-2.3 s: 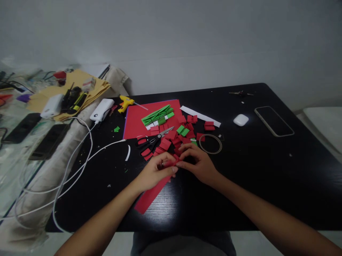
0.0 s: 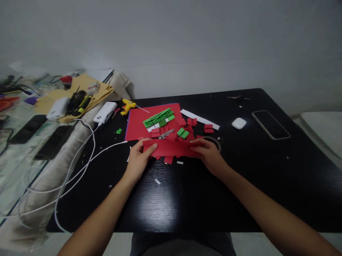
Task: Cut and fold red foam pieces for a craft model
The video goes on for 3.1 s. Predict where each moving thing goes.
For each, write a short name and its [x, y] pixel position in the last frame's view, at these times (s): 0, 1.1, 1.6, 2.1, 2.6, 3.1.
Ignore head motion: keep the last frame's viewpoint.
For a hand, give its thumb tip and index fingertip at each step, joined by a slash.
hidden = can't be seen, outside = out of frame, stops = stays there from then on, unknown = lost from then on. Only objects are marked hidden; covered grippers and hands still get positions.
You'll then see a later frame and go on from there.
long red foam strip: [173, 148] [174, 156] [179, 174] [181, 177] [182, 177] [183, 180]
left hand: [158, 144]/[156, 143] [157, 148]/[157, 139] [164, 158]/[166, 153] [166, 161]/[168, 157] [170, 158]/[168, 157] [175, 164]/[171, 162]
right hand: [190, 147]/[191, 144] [186, 159]/[177, 146] [178, 162]/[171, 170] [176, 172]/[172, 173] stops

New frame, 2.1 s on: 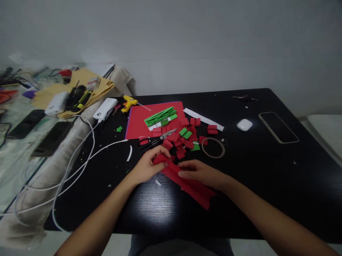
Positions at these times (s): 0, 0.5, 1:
left hand: [167, 162]/[170, 158] [172, 159]/[170, 157] [176, 165]/[173, 163]

